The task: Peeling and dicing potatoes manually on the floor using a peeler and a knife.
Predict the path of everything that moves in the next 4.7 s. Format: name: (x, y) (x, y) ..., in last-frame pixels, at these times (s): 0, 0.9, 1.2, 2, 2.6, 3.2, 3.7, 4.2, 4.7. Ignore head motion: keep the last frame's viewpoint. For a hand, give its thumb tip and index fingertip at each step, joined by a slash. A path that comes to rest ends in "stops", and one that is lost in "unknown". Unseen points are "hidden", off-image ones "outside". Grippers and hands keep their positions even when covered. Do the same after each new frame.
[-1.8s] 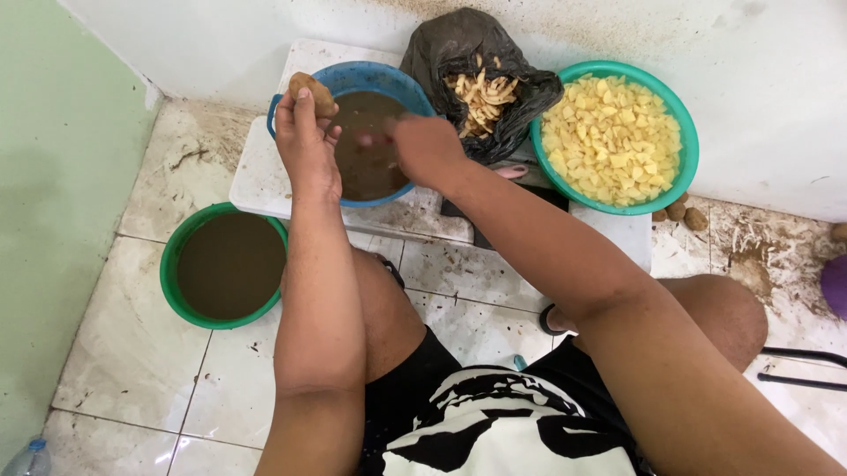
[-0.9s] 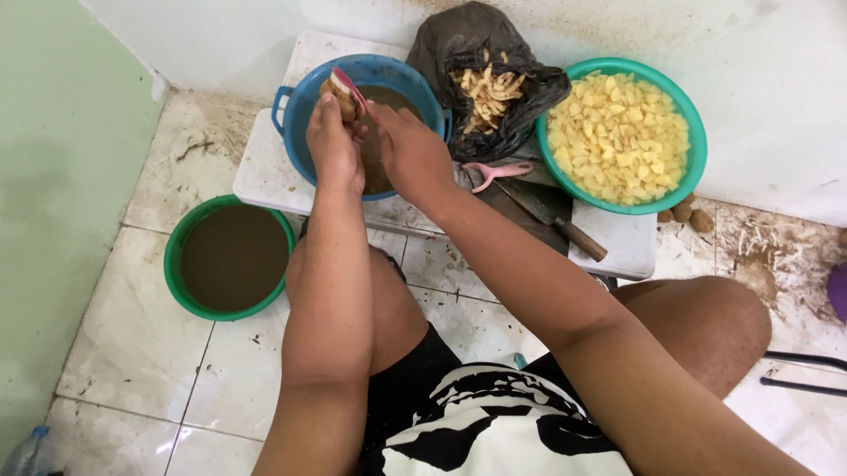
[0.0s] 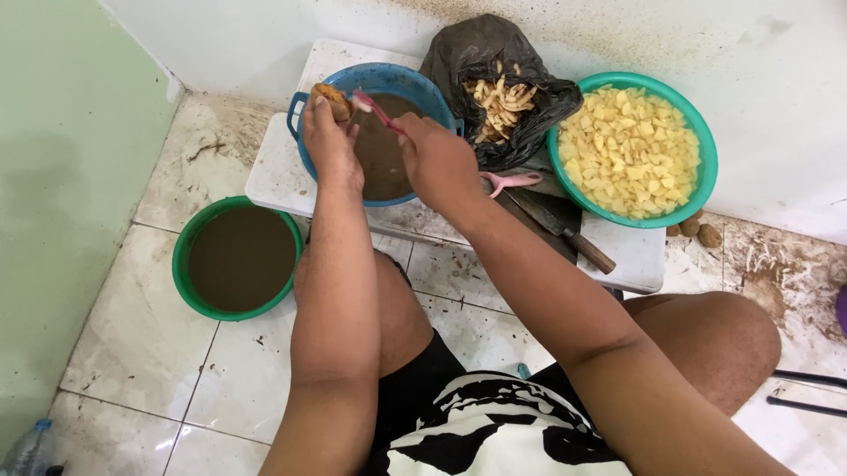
small brown potato: (332, 102) (347, 100) (349, 104) (341, 101) (346, 110) (339, 109) (349, 108) (355, 111) (360, 120)
red and white toothbrush: (379, 112) (371, 120) (367, 101) (377, 120) (370, 114) (372, 132) (385, 130) stops
left hand: (318, 103)/(325, 89) (335, 101)/(336, 97) (329, 100)/(335, 95) (326, 104)/(329, 99) (332, 109)/(333, 104) (327, 112)/(334, 104) (334, 105)/(335, 101) (338, 103)/(340, 103) (345, 114)/(353, 115)
right hand: (406, 141)/(397, 126) (400, 152)/(390, 137) (394, 131)/(384, 120) (398, 152)/(389, 140) (398, 155)/(388, 135) (394, 166)/(387, 155) (404, 168)/(399, 154) (403, 158)/(398, 149) (403, 149)/(398, 145)

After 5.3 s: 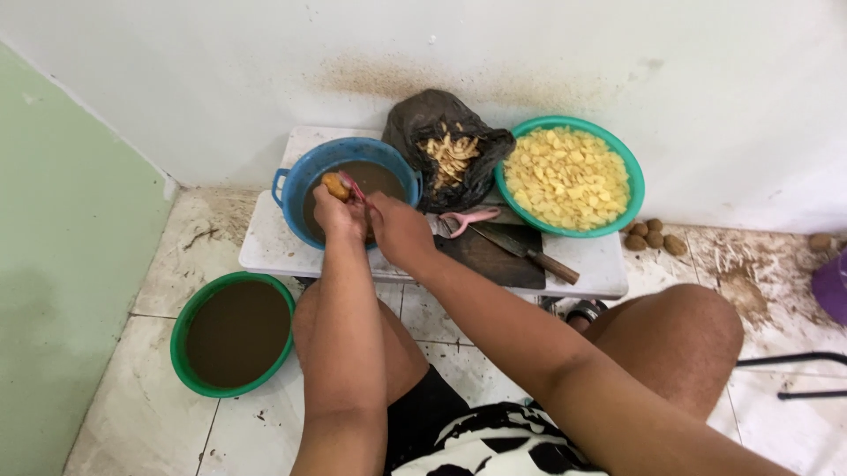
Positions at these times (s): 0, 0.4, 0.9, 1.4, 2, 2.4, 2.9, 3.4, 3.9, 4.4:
red and white toothbrush: (356, 190) (358, 174) (360, 183) (337, 188) (350, 201) (344, 200) (350, 205) (349, 197) (348, 188) (348, 185)
left hand: (319, 184)/(330, 187) (320, 176)/(336, 175) (297, 176)/(327, 178) (297, 180)/(331, 182) (295, 181)/(335, 183) (307, 184)/(334, 184) (309, 187)/(336, 187) (321, 179)/(343, 177) (314, 180)/(341, 181) (309, 182)/(336, 183)
right hand: (374, 208)/(368, 207) (378, 192)/(372, 184) (383, 190)/(370, 187) (362, 214)/(352, 202) (370, 225)/(357, 209) (367, 231)/(357, 218) (367, 231)/(356, 218) (364, 222)/(356, 216) (369, 214)/(357, 198) (369, 212)/(359, 197)

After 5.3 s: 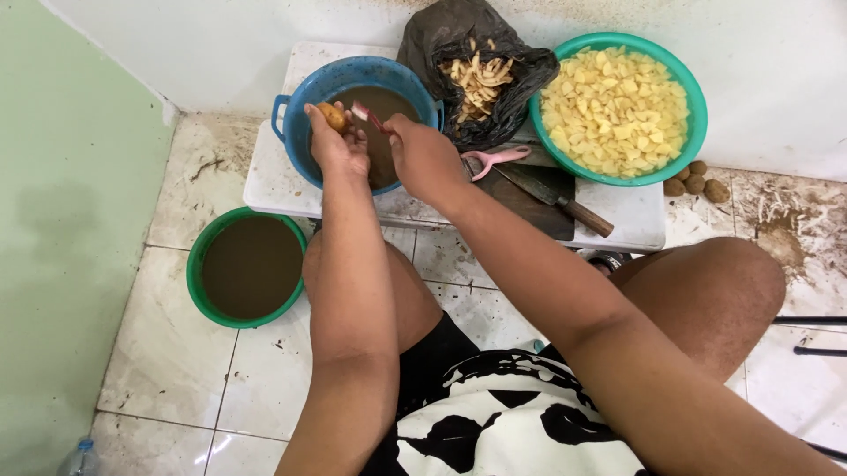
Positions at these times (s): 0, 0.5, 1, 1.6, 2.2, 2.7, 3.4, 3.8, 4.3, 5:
red and white toothbrush: (375, 120) (360, 128) (379, 133) (368, 126) (357, 118) (353, 118) (354, 142) (353, 131) (352, 116) (359, 136)
left hand: (306, 104)/(326, 115) (313, 119)/(333, 119) (323, 114)/(341, 118) (312, 108)/(334, 122) (306, 105)/(335, 90) (305, 114)/(339, 102) (298, 114)/(329, 103) (291, 111)/(320, 104) (314, 107)/(343, 99) (315, 112)/(339, 111)
right hand: (396, 137)/(386, 126) (381, 153)/(369, 144) (396, 158)/(385, 163) (399, 156)/(400, 168) (390, 145)/(370, 128) (373, 148)/(365, 129) (382, 171)/(369, 162) (399, 153)/(405, 170) (377, 143)/(371, 137) (385, 165)/(379, 165)

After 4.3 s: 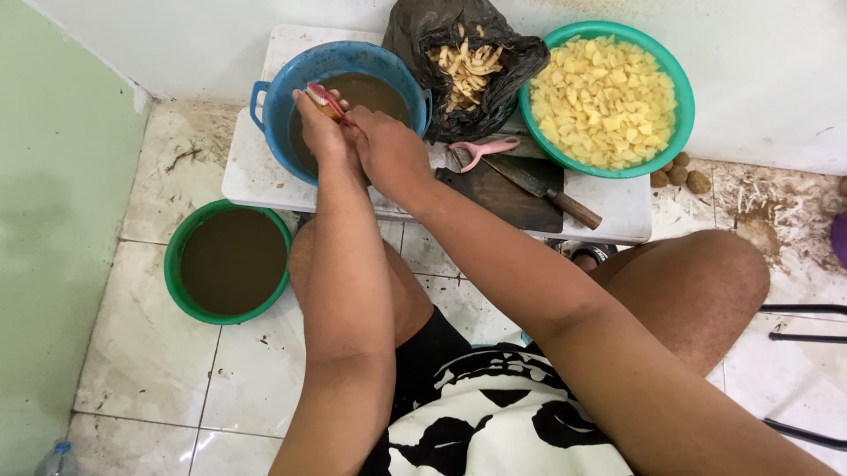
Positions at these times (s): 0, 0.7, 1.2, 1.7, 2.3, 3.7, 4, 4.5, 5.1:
small brown potato: (327, 107) (323, 113) (329, 110) (336, 111) (329, 111) (303, 112) (324, 104) (331, 104) (326, 110)
red and white toothbrush: (333, 107) (341, 128) (348, 115) (335, 109) (347, 118) (349, 121) (331, 109) (350, 106) (356, 122)
left hand: (292, 97)/(323, 88) (294, 102)/(319, 100) (306, 88)/(337, 87) (305, 98)/(329, 96) (300, 98)/(324, 97) (271, 100)/(294, 99) (290, 95)/(318, 88) (296, 84)/(327, 86) (288, 89)/(315, 90)
right hand: (360, 136)/(353, 129) (368, 159)/(362, 158) (368, 139)/(364, 140) (359, 141)/(352, 140) (370, 144)/(364, 148) (374, 131)/(367, 133) (355, 139)/(352, 132) (378, 134)/(371, 127) (376, 149)/(370, 134)

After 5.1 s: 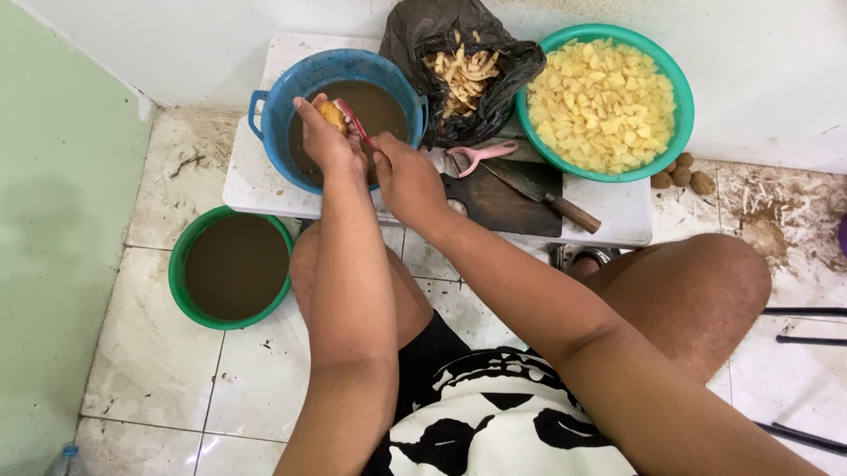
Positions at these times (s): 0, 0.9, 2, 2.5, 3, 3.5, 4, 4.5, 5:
small brown potato: (331, 115) (329, 114) (338, 114) (340, 115) (326, 116) (324, 111) (315, 119) (301, 114) (316, 123)
red and white toothbrush: (359, 127) (353, 123) (358, 113) (359, 116) (360, 127) (365, 145) (354, 139) (365, 147) (334, 130)
left hand: (293, 96)/(320, 96) (297, 108)/(335, 111) (313, 101)/(343, 108) (315, 82)/(340, 102) (297, 100)/(333, 110) (290, 97)/(327, 107) (286, 98)/(299, 111) (267, 96)/(275, 107) (291, 99)/(289, 108)
right hand: (378, 153)/(373, 139) (375, 150)/(368, 141) (380, 142)/(373, 122) (378, 139)/(371, 128) (378, 153)/(371, 139) (387, 166)/(378, 157) (371, 160)/(363, 153) (381, 144)/(379, 149) (354, 154)/(344, 151)

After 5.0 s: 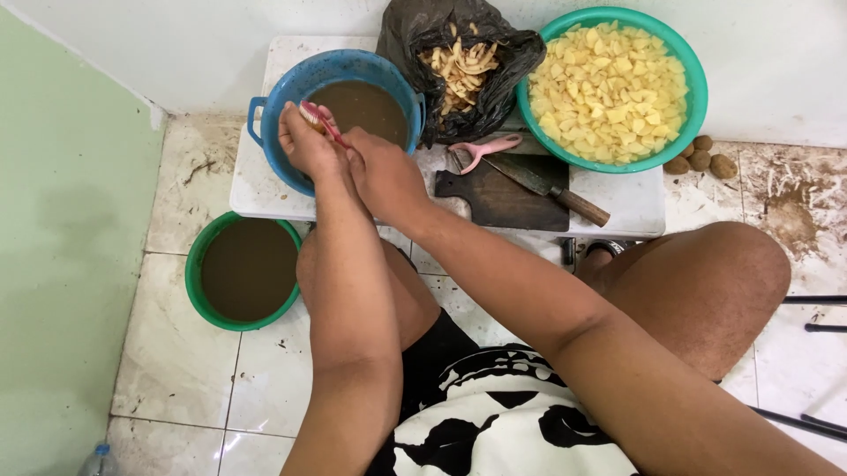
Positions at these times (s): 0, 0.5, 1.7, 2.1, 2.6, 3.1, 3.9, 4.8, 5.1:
small brown potato: (315, 123) (315, 119) (327, 120) (331, 121) (333, 122) (340, 120) (338, 117) stops
red and white toothbrush: (331, 130) (339, 135) (355, 137) (358, 138) (359, 137) (361, 130) (359, 125) (364, 139) (367, 138)
left hand: (289, 100)/(288, 110) (292, 104)/(292, 111) (305, 103)/(307, 111) (308, 103)/(308, 110) (312, 104)/(311, 110) (319, 102)/(320, 109) (314, 97)/(317, 103) (289, 96)/(310, 109) (290, 97)/(319, 98)
right hand: (352, 152)/(342, 151) (365, 162)/(353, 158) (377, 166)/(370, 161) (377, 167)/(371, 164) (378, 164)/(373, 164) (380, 159)/(374, 153) (377, 153)/(367, 150) (384, 163)/(377, 150) (389, 163)/(382, 152)

